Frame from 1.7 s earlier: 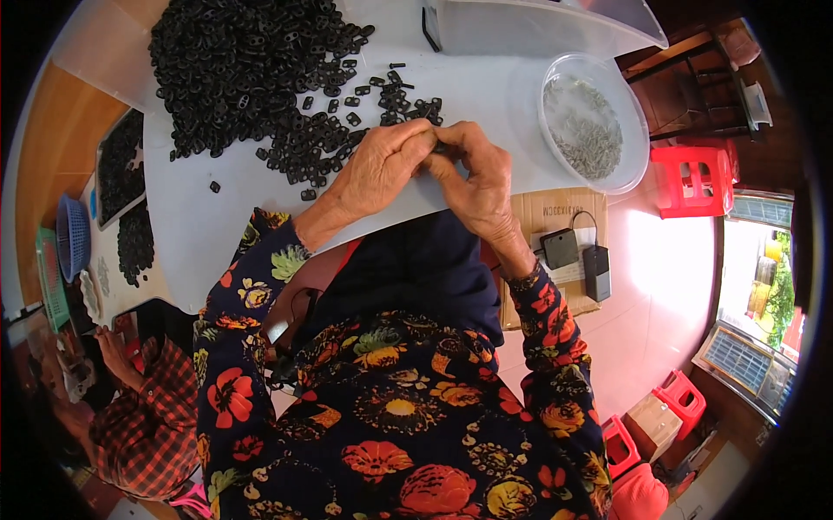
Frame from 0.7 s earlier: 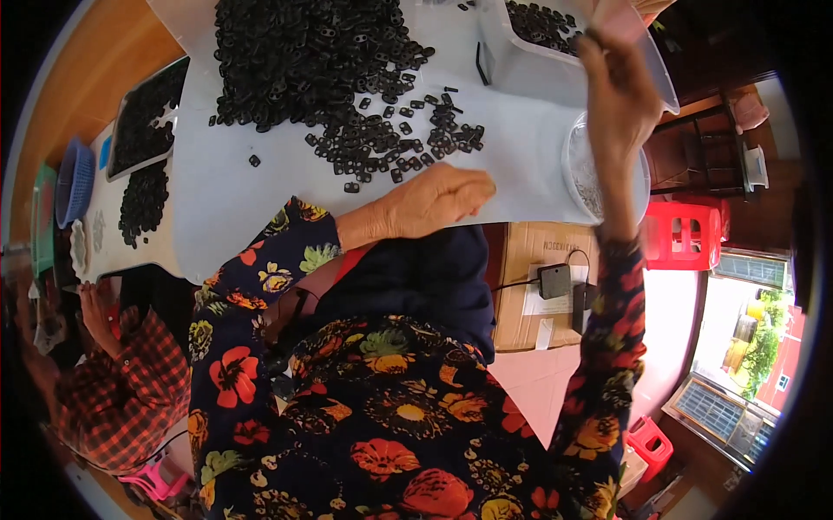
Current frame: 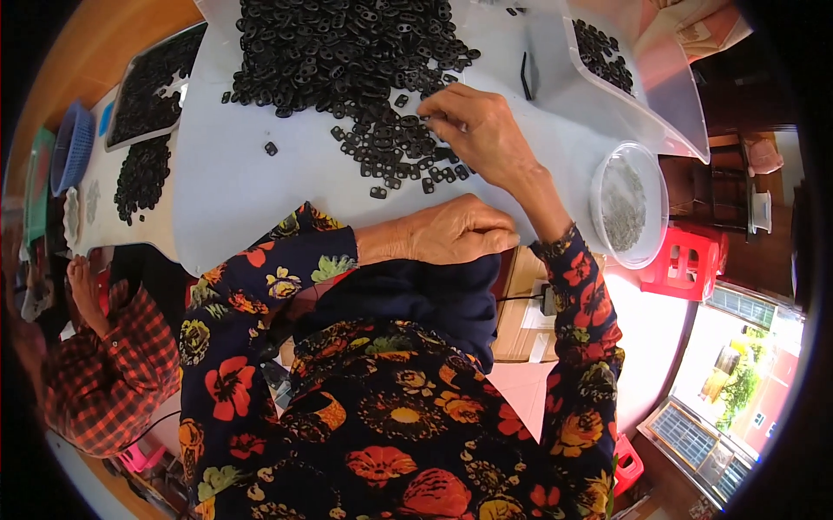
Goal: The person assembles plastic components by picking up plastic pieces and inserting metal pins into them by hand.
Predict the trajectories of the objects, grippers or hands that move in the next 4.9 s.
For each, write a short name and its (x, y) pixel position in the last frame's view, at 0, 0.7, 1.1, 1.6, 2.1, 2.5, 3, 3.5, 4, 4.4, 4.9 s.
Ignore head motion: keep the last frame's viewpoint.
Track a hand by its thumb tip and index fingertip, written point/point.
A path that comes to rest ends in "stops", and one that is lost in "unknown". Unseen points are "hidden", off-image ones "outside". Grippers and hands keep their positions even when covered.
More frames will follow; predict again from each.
black oval plastic shell: (424, 120) (441, 115) (508, 145) hidden hidden hidden (534, 145) stops
small black plastic insert: hidden hidden hidden hidden (464, 102) (486, 110) (510, 159) (505, 167) (503, 178) stops
left hand: (510, 241)/(492, 243) (511, 236)/(492, 246) (505, 212)/(495, 225) (501, 193)/(488, 203) (500, 194)/(490, 204) (499, 188)/(491, 200) (503, 166)/(497, 172) (499, 171)/(502, 176) (496, 174)/(500, 186) stops
right hand: (438, 119)/(430, 108) (443, 125)/(433, 106) (511, 155)/(509, 144) (509, 117)/(507, 109) (474, 102)/(475, 95) (488, 120)/(488, 107) (522, 164)/(521, 151) (517, 173)/(515, 165) (615, 174)/(612, 165) (618, 175)/(616, 166) (629, 179)/(629, 173)

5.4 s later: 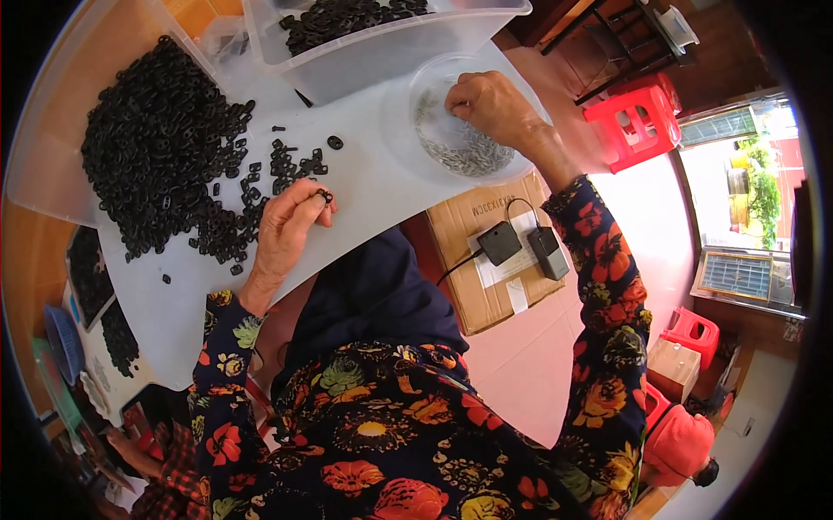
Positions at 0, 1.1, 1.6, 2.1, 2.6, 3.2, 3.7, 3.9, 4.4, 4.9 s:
small black plastic insert: (327, 196) (332, 193) (332, 198) (330, 197) (331, 196) (332, 191) (339, 195) stops
small metal pin: hidden hidden hidden hidden hidden (375, 158) (343, 192) stops
left hand: (318, 198)/(328, 204) (324, 195)/(333, 199) (322, 198)/(331, 203) (322, 196)/(331, 204) (323, 198)/(332, 202) (325, 194)/(333, 204) (328, 200)/(334, 207) stops
right hand: (457, 106)/(455, 104) (473, 90)/(470, 85) (472, 86)/(470, 80) (475, 101)/(475, 100) (468, 102)/(463, 98) (383, 159)/(376, 152) (349, 184)/(348, 180) (348, 185)/(348, 177) (352, 190)/(348, 178) (345, 184)/(344, 187)

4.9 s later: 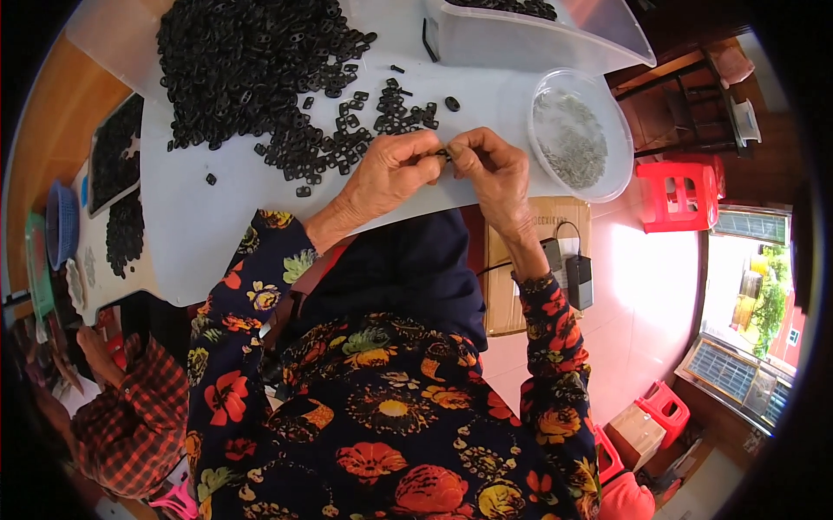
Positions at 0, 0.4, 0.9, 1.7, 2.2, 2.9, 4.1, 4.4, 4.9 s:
black oval plastic shell: (452, 104) (452, 104) (452, 104) (446, 91) (442, 124) (441, 121) (452, 122) (457, 128) (454, 129)
small black plastic insert: (445, 155) (440, 146) (443, 148) (462, 137) (458, 129) (451, 136) stops
left hand: (435, 160)/(430, 167) (431, 152)/(428, 163) (435, 156)/(433, 161) (443, 102)/(443, 92) (435, 133)/(439, 128) (435, 127)/(435, 130) (446, 118)/(445, 113) (451, 123)/(453, 114) (453, 121)/(448, 138)
right hand: (453, 147)/(450, 150) (452, 133)/(447, 141) (450, 143)/(450, 147) (465, 138)/(461, 137) (464, 133)/(458, 127) (459, 139)/(465, 123) (463, 139)/(468, 128) stops

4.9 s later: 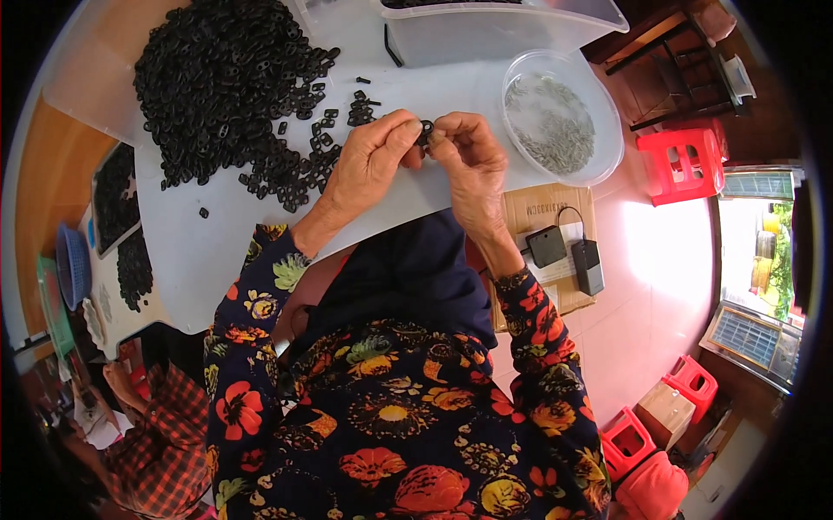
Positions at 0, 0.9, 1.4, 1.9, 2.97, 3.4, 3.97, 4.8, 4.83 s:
black oval plastic shell: (424, 131) (420, 137) (422, 149) (425, 153) (425, 150) (422, 149) outside hidden hidden
left hand: (419, 125)/(420, 142) (412, 124)/(405, 143) (417, 136)/(403, 152) (418, 141)/(404, 157) (417, 140)/(406, 152) (418, 141)/(408, 153) (428, 186)/(414, 193) (435, 191)/(428, 194) (436, 191)/(427, 193)
right hand: (437, 137)/(440, 126) (408, 155)/(417, 123) (410, 162)/(422, 136) (415, 163)/(425, 140) (412, 160)/(422, 138) (418, 157)/(422, 138) outside (342, 107)/(329, 101) (346, 107)/(332, 101)

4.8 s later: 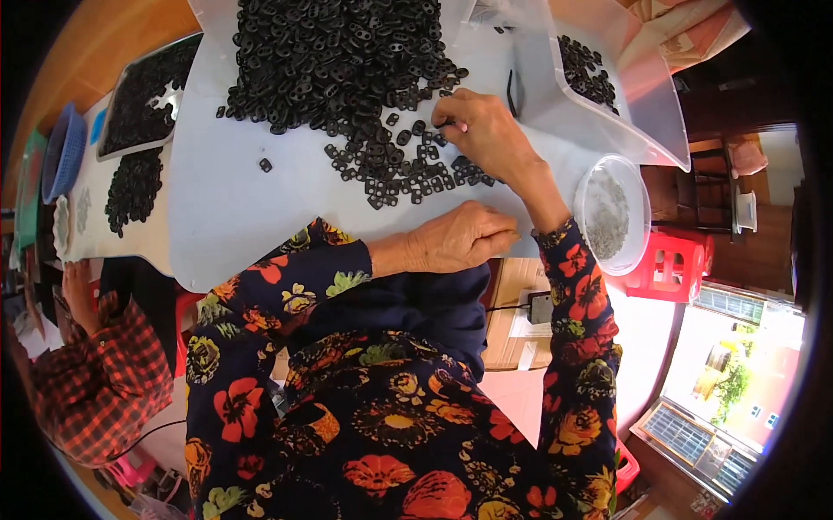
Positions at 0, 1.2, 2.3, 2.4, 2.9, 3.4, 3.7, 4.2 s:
black oval plastic shell: (444, 123) (515, 166) hidden hidden hidden (502, 159) stops
small black plastic insert: hidden hidden (466, 135) (464, 133) (487, 141) (512, 177) (508, 185) (506, 190)
left hand: (514, 241)/(501, 239) (511, 233)/(490, 231) (511, 232)/(491, 232) (509, 232)/(490, 232) (502, 218)/(489, 228) (505, 185)/(502, 180) (497, 186)/(498, 185) (500, 183)/(508, 186)
right hand: (452, 127)/(441, 114) (522, 173)/(521, 157) (478, 142)/(474, 130) (476, 142)/(471, 131) (493, 155)/(494, 144) (518, 186)/(507, 179) (520, 193)/(523, 186) (549, 198)/(551, 193)

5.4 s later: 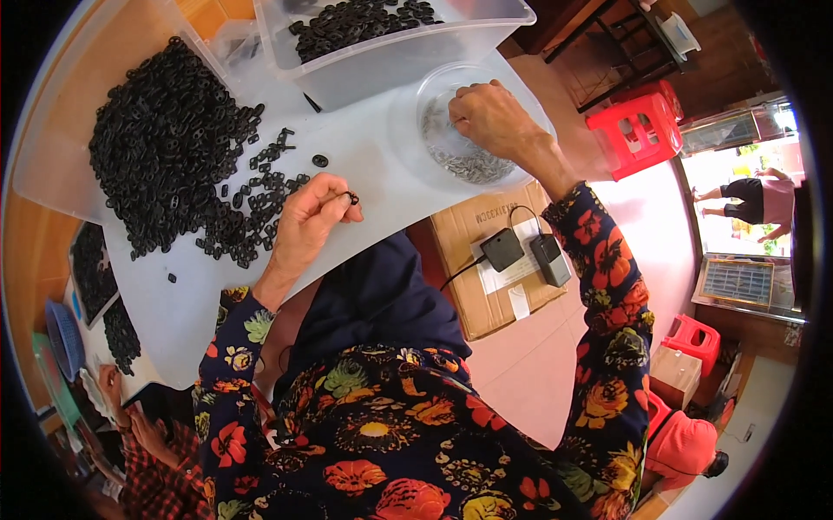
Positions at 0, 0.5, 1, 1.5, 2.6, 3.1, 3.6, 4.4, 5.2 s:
black oval plastic shell: (320, 161) (320, 161) (320, 161) (320, 161) (320, 161) (320, 161) (320, 161) (320, 161) (344, 164)
small black plastic insert: (353, 198) (357, 199) (356, 198) (357, 198) (361, 196) (359, 190) (353, 187) (351, 185) (355, 176)
left hand: (346, 198)/(349, 196) (348, 198)/(351, 199) (348, 198)/(351, 196) (348, 198)/(352, 198) (350, 200)/(351, 201) (352, 196)/(352, 194) (347, 198)/(346, 193) (299, 145)/(302, 142) (337, 161)/(349, 169)
right hand: (464, 121)/(463, 118) (463, 120)/(460, 120) (461, 114)/(456, 109) (459, 115)/(460, 110) (369, 186)/(362, 172) (364, 182)/(362, 181) (357, 172)/(356, 176) (354, 181)/(357, 179) (362, 178)/(361, 163)

